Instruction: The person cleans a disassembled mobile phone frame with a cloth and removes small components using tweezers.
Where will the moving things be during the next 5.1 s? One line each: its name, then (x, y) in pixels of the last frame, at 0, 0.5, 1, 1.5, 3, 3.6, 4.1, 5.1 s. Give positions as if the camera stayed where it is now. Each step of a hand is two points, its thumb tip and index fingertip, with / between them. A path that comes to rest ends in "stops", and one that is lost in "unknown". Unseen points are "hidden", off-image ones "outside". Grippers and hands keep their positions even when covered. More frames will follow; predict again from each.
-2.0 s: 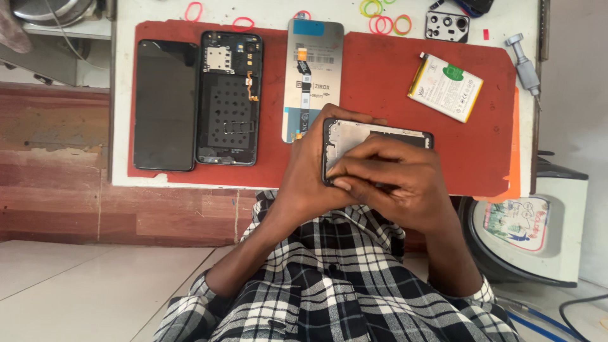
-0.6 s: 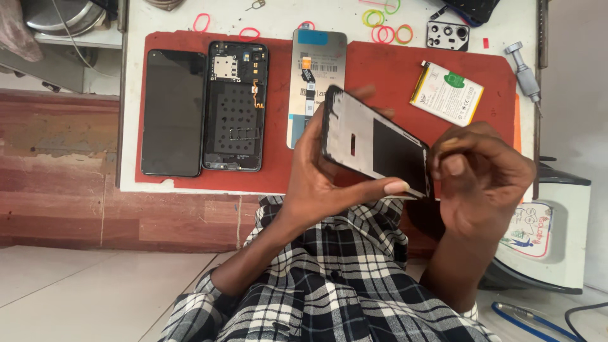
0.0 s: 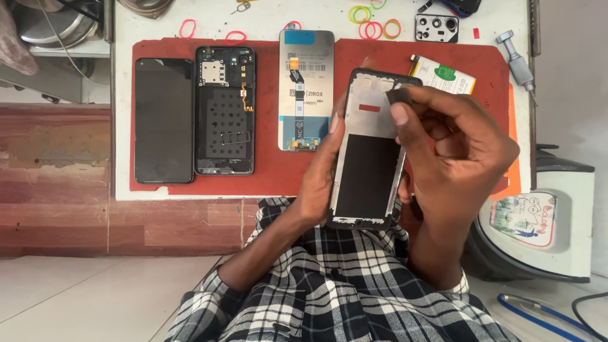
silver and black phone mid-frame: (372, 149) (369, 154) (365, 154) (366, 153) (351, 151) (356, 155) (361, 142) (345, 136)
small dark scraper blade: (397, 96) (378, 83) (365, 90) (372, 83) (348, 99) (356, 107) (340, 132) hidden
left hand: (336, 119)/(362, 81) (338, 127)/(366, 92) (337, 131)/(368, 109) (335, 125)/(390, 143) (322, 118)/(378, 138) (327, 121)/(381, 138) (322, 117)/(364, 131) (303, 110)/(347, 90)
right hand: (398, 106)/(411, 93) (379, 89)/(392, 72) (366, 97)/(372, 88) (372, 89)/(378, 75) (354, 106)/(359, 88) (361, 114)/(366, 98) (347, 140)/(349, 123) (331, 197)/(328, 179)

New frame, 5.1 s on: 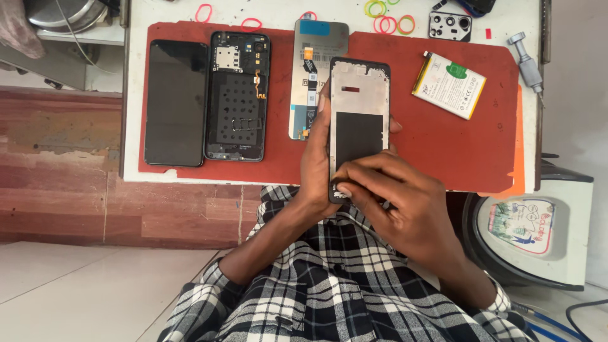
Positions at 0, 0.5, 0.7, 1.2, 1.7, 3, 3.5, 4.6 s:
right hand: (344, 190)/(342, 172) (342, 193)/(338, 172) (341, 190)/(339, 170) (338, 202)/(330, 188) (335, 210)/(323, 193) (348, 187)/(331, 186) (352, 190)/(339, 185) (352, 190)/(339, 187)

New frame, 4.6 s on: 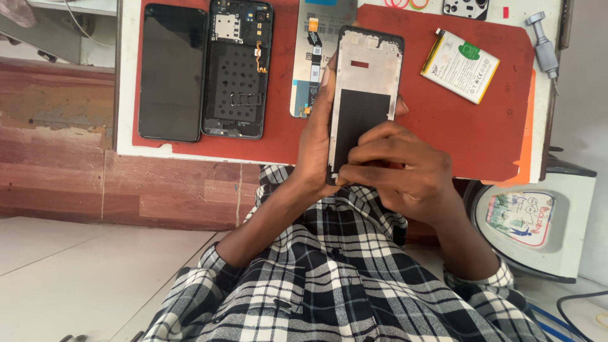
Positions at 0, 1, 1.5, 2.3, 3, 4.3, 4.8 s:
silver and black phone mid-frame: (365, 107) (377, 115) (381, 127) (372, 128) (374, 129) stops
small dark scraper blade: hidden (382, 138) (399, 53) (372, 79) (386, 64) (383, 70) (382, 75)
left hand: (320, 79)/(366, 63) (339, 87)/(364, 58) (351, 94)/(378, 67) (345, 92)/(379, 68) (347, 95)/(377, 77) (347, 97)/(380, 83) (345, 97)/(380, 82)
right hand: (359, 172)/(345, 169) (393, 146)/(395, 123) (399, 61)/(411, 46) (374, 86)/(383, 69) (387, 71)/(399, 55) (387, 78)/(395, 65) (382, 80)/(393, 66)

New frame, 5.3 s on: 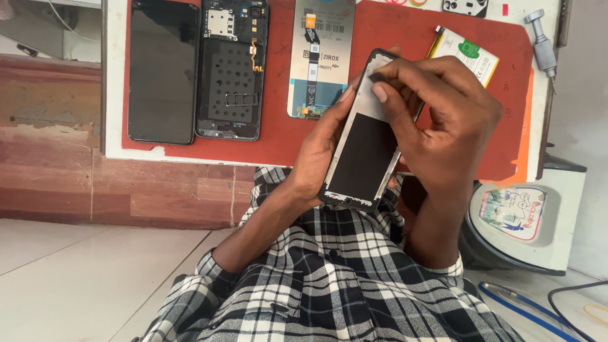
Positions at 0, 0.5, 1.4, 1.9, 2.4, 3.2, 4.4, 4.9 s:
small dark scraper blade: (376, 77) (392, 69) hidden hidden hidden hidden hidden hidden
left hand: (339, 94)/(385, 93) (345, 95)/(386, 81) (345, 93)/(383, 89) (341, 89)/(383, 93) (334, 87)/(385, 93) (340, 87)/(378, 65) (339, 82)/(394, 90) (335, 86)/(378, 86)
right hand: (379, 83)/(386, 68) (392, 75)/(403, 65) (380, 89)/(387, 76) (375, 87)/(385, 74) (330, 182)/(328, 168) (349, 196)/(329, 185) (345, 185)/(334, 176) (340, 185)/(330, 179)

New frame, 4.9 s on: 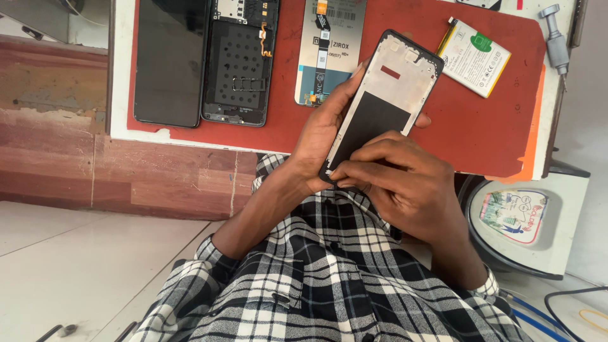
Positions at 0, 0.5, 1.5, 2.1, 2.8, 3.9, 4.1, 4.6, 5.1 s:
silver and black phone mid-frame: (380, 112) (378, 111) (380, 115) (380, 113) (381, 112) (378, 112) (379, 111) (385, 149) (440, 67)
small dark scraper blade: hidden hidden hidden hidden hidden hidden hidden (441, 109) (500, 102)
left hand: (346, 75)/(390, 77) (348, 73)/(402, 76) (352, 73)/(406, 79) (351, 70)/(406, 75) (354, 73)/(399, 79) (349, 72)/(402, 79) (350, 71)/(401, 80) (382, 86)/(430, 101) (405, 138)/(362, 24)
right hand: (348, 176)/(339, 169) (343, 180)/(334, 169) (357, 178)/(349, 173) (351, 180)/(346, 174) (361, 187)/(363, 184) (374, 180)/(360, 176) (366, 177)/(363, 174) (453, 104)/(456, 93) (496, 100)/(494, 100)

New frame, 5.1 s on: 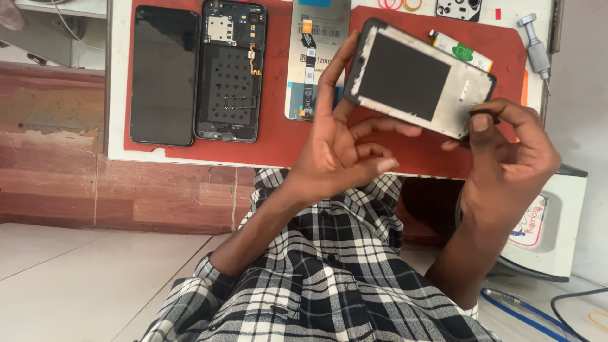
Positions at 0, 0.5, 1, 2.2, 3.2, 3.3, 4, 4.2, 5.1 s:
silver and black phone mid-frame: (421, 82) (409, 126) (391, 130) (389, 140) (386, 136) (386, 137) (386, 140) stops
small dark scraper blade: (481, 113) (415, 121) (350, 128) (346, 145) hidden hidden (344, 162) (343, 160) (380, 157)
left hand: (389, 151)/(344, 45) (404, 164)/(378, 90) (387, 169)/(372, 91) (396, 179)/(367, 105) (388, 171)/(364, 101) (387, 168)/(364, 104) (387, 171)/(362, 105) (390, 169)/(362, 104) (397, 182)/(366, 105)
right hand: (476, 112)/(476, 110) (438, 127)/(449, 119) (357, 138)/(364, 118) (352, 152)/(357, 135) (346, 163)/(350, 146) (344, 170)/(346, 151) (349, 169)/(352, 152) (350, 166)/(353, 149) (381, 159)/(389, 143)

